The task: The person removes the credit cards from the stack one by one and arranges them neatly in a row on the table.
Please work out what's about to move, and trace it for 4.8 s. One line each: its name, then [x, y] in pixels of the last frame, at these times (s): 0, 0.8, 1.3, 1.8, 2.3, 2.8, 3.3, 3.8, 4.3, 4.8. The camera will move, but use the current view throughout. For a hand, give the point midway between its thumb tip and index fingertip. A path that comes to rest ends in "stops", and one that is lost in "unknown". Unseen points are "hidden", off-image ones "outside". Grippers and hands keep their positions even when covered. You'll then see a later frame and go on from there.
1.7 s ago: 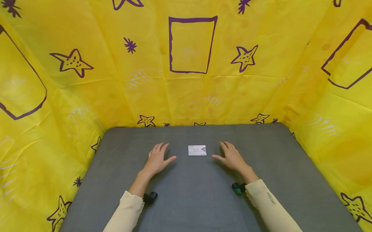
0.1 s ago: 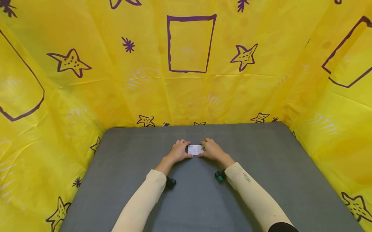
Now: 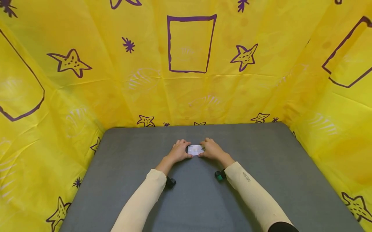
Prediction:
white credit card: [196, 150] [196, 150] [196, 150] [194, 153] [186, 159] [171, 165] [156, 170] [144, 174] [138, 176] [139, 177]
left hand: [190, 151] [190, 151] [190, 151] [186, 154] [179, 160] [164, 167] [148, 172] [136, 175] [131, 178] [131, 180]
right hand: [197, 151] [197, 151] [198, 151] [196, 154] [189, 160] [174, 167] [159, 173] [146, 176] [141, 179] [142, 180]

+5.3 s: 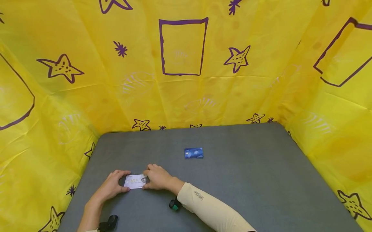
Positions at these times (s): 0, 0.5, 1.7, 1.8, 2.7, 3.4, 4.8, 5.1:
left hand: [128, 184] [134, 174] [159, 160] [161, 159] [177, 154] [185, 153] stops
right hand: [140, 184] [146, 178] [175, 163] [177, 162] [191, 156] [196, 153] stops

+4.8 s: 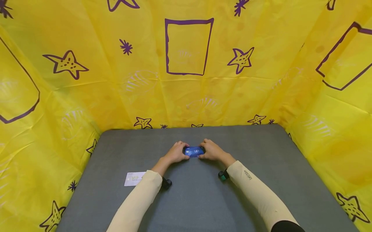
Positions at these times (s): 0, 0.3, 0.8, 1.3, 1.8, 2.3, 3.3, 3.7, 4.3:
dark blue credit card: [194, 151] [194, 151] [194, 152] [192, 154] [189, 156] [184, 159] [172, 167] [167, 170] [162, 174]
left hand: [188, 153] [187, 153] [187, 153] [184, 156] [181, 158] [176, 161] [164, 170] [158, 173] [153, 176]
right hand: [196, 153] [196, 153] [196, 153] [194, 155] [191, 158] [186, 161] [175, 169] [170, 172] [164, 176]

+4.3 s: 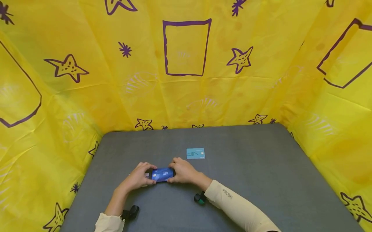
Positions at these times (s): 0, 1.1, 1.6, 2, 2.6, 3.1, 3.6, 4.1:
left hand: [154, 177] [151, 180] [150, 181] [149, 181] [149, 181] [154, 172] [165, 161] [178, 155]
right hand: [165, 177] [162, 179] [161, 181] [161, 181] [163, 179] [174, 164] [182, 158] [192, 152]

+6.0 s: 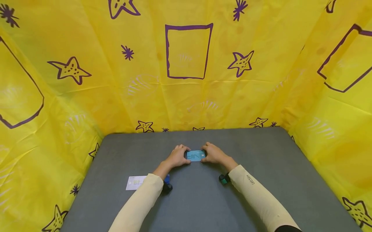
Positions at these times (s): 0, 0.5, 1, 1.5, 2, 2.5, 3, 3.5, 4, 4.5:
turquoise credit card: [196, 155] [196, 154] [195, 153] [194, 153] [192, 155] [189, 157] [187, 160] [184, 164] [181, 169] [180, 173]
left hand: [189, 157] [188, 156] [188, 155] [186, 155] [185, 156] [182, 159] [179, 162] [176, 166] [173, 171] [171, 175]
right hand: [199, 157] [198, 156] [198, 155] [197, 154] [195, 156] [193, 159] [190, 162] [188, 165] [185, 171] [184, 175]

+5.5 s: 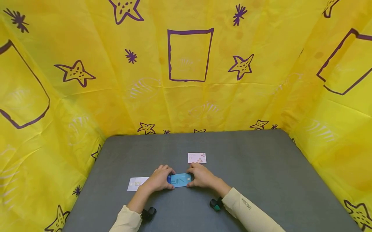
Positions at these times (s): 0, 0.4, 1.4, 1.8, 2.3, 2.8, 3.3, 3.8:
left hand: [173, 183] [172, 183] [176, 176] [178, 166] [183, 162] [186, 160] [189, 159] [191, 159]
right hand: [184, 182] [185, 182] [188, 174] [192, 166] [196, 160] [199, 160] stops

